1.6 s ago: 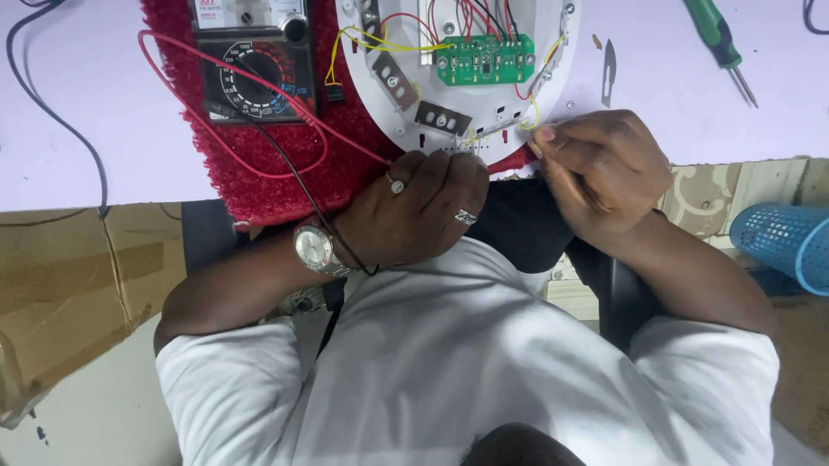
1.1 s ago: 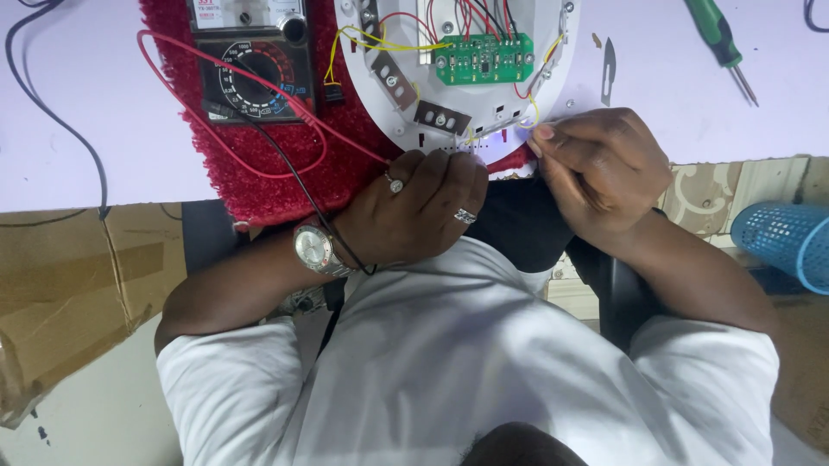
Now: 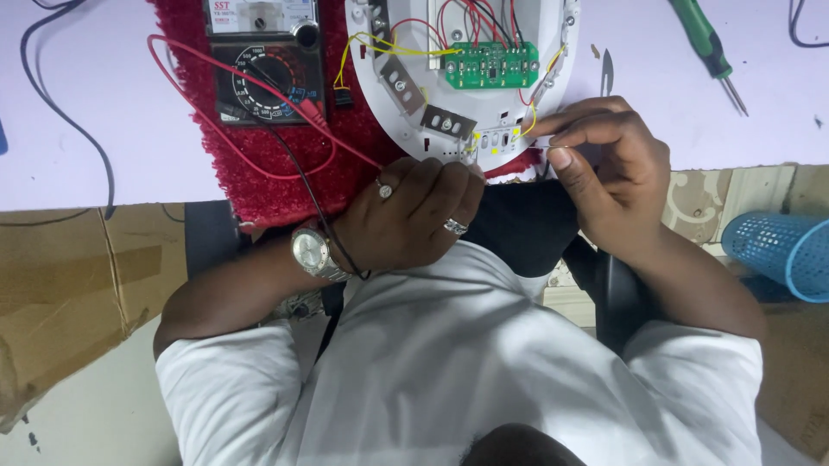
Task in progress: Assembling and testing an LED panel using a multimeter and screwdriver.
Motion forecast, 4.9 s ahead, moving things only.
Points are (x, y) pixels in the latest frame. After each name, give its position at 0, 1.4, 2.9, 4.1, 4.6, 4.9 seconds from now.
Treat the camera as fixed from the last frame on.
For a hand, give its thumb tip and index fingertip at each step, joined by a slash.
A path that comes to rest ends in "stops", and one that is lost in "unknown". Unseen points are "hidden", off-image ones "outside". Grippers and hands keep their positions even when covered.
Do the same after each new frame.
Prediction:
left hand: (471, 178)/(471, 180) (480, 185)/(476, 182) (475, 180)/(478, 168) (476, 163)/(472, 161) stops
right hand: (556, 149)/(562, 144) (568, 140)/(578, 132) (541, 153)/(548, 153) stops

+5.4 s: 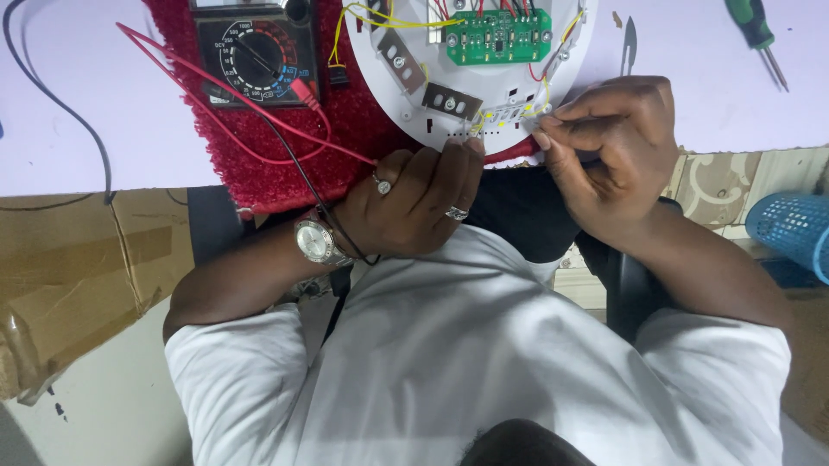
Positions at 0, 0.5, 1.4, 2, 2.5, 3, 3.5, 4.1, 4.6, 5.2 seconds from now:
left hand: (479, 145)/(472, 152) (476, 148)/(462, 162) (477, 146)/(471, 148) (487, 257)/(469, 217) (504, 219)/(481, 188) (483, 184)/(478, 165) (476, 193)/(488, 154) (489, 200)/(491, 154) stops
right hand: (541, 128)/(549, 128) (543, 128)/(553, 128) (545, 130)/(554, 129) (529, 172)/(545, 152) (507, 144)/(516, 104) (521, 130)/(523, 105) (542, 91)/(516, 93) (555, 76)/(522, 97) (531, 90)/(513, 92) (534, 82)/(531, 80)

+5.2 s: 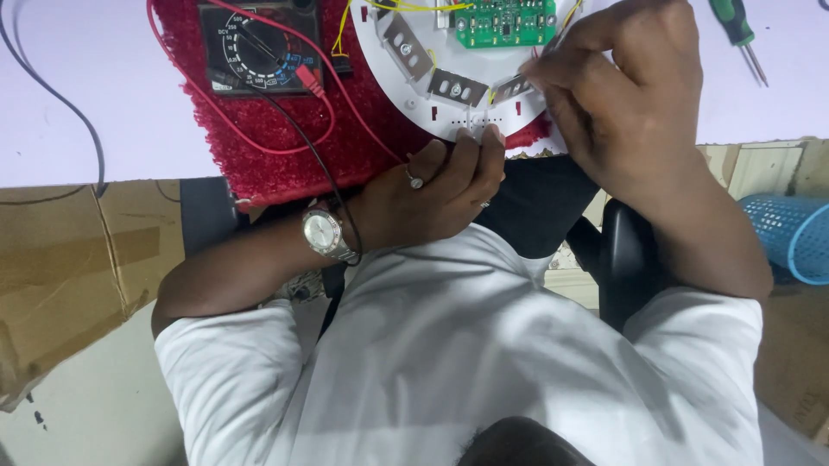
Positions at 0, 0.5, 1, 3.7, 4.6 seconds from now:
green and black screwdriver: (733, 18) (733, 18) (733, 18) (668, 34) (660, 50)
small rectangular LED board: (512, 88) (510, 89) (507, 90) (521, 80) (529, 75)
left hand: (494, 182)/(496, 139) (486, 183)/(499, 136) (486, 172)/(495, 140) (527, 165)/(514, 78) (506, 134)/(517, 121)
right hand: (541, 66)/(536, 65) (528, 67)/(544, 72) (526, 67)/(547, 84) (711, 9)/(754, 5) (690, 62)/(785, 25)

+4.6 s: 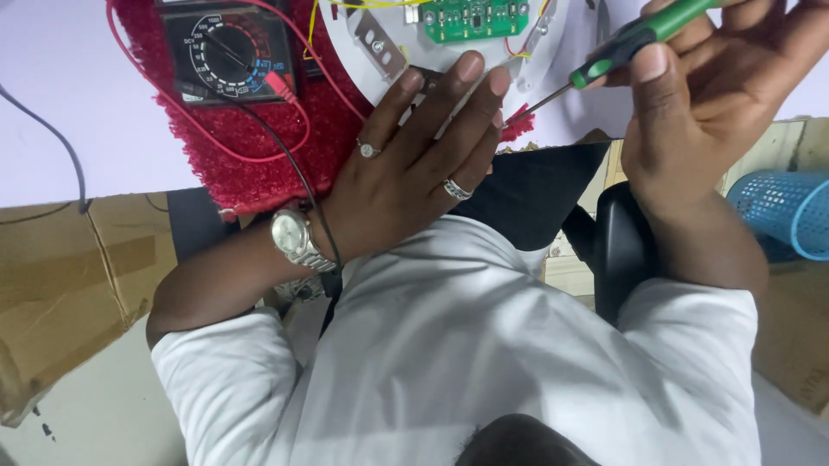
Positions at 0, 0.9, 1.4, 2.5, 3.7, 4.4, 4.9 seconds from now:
green and black screwdriver: (641, 39) (624, 81) (623, 87) (645, 59) (603, 50) (574, 65) (552, 84)
small rectangular LED board: (510, 70) (498, 79) (499, 79) (502, 83) (493, 82) stops
left hand: (490, 132)/(500, 118) (485, 133)/(474, 133) (481, 132)/(481, 122) (481, 100)/(473, 63) (469, 114)/(475, 74) (468, 127)/(475, 75) (481, 120)/(476, 66)
right hand: (676, 48)/(771, 5) (615, 101)/(747, 34) (614, 102)/(759, 29) (655, 72)/(788, 54) (565, 73)/(747, 25) (514, 92)/(601, 9) (535, 128)/(589, 92)

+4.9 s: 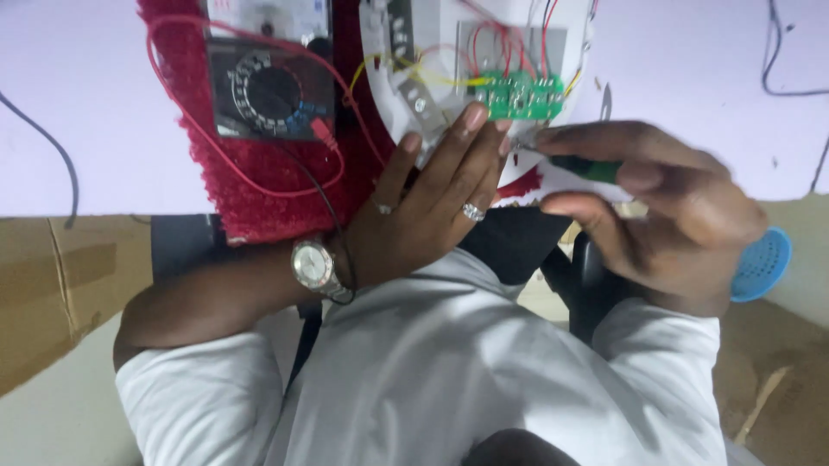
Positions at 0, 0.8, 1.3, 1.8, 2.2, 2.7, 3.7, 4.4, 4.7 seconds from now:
green and black screwdriver: (593, 168) hidden (742, 448) hidden (773, 417) (751, 395) (734, 121) (768, 168) (768, 168)
small rectangular LED board: (518, 141) (540, 150) (534, 162) (538, 162) (535, 161) (534, 161) (546, 168) stops
left hand: (508, 177)/(511, 131) (500, 169)/(508, 136) (495, 171)/(509, 135) (496, 176)/(512, 134) (493, 178)/(510, 136) (493, 176)/(511, 136) (486, 177)/(506, 135) (484, 320)/(508, 289) (470, 279)/(497, 260)
right hand: (566, 197)/(631, 185) (570, 153)/(607, 146) (575, 172)/(596, 172) (584, 194)/(662, 148) (594, 156)/(670, 126) (568, 169)/(594, 141) (672, 81)/(735, 32) (381, 299)/(375, 285) (359, 317)/(346, 286)

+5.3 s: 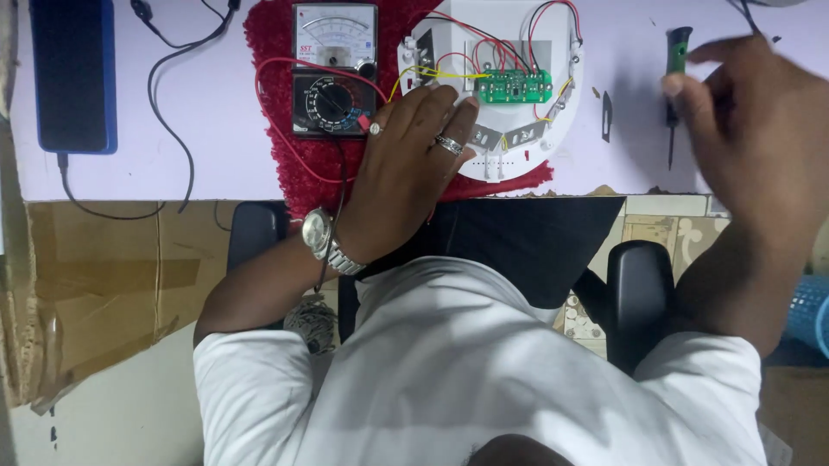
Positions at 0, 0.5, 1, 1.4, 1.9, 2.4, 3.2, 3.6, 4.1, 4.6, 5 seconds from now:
green and black screwdriver: (674, 88) (685, 83) (643, 134) (520, 183) (539, 176) (619, 177) (561, 117) (544, 127) (563, 131) (565, 119) (580, 121)
white round lamp housing with green circuit board: (492, 80) (496, 80) (496, 84) (492, 83) (485, 105) (498, 99) stops
left hand: (466, 150)/(473, 103) (485, 155)/(477, 91) (479, 172)/(484, 103) (466, 157)/(457, 109) (497, 210)/(448, 107) (486, 186)/(479, 111) (492, 184)/(481, 108) (495, 180)/(480, 110) (492, 181)/(479, 111) (494, 180)/(481, 109) (501, 176)/(478, 106)
right hand: (647, 91)/(684, 67) (672, 84)/(698, 11) (644, 145)/(702, 115) (493, 186)/(554, 183) (531, 183)/(563, 172) (662, 202)/(654, 159) (606, 130)/(637, 96) (559, 156)/(572, 119) (594, 147)/(621, 95) (587, 153)/(597, 107) (621, 162)/(606, 122)

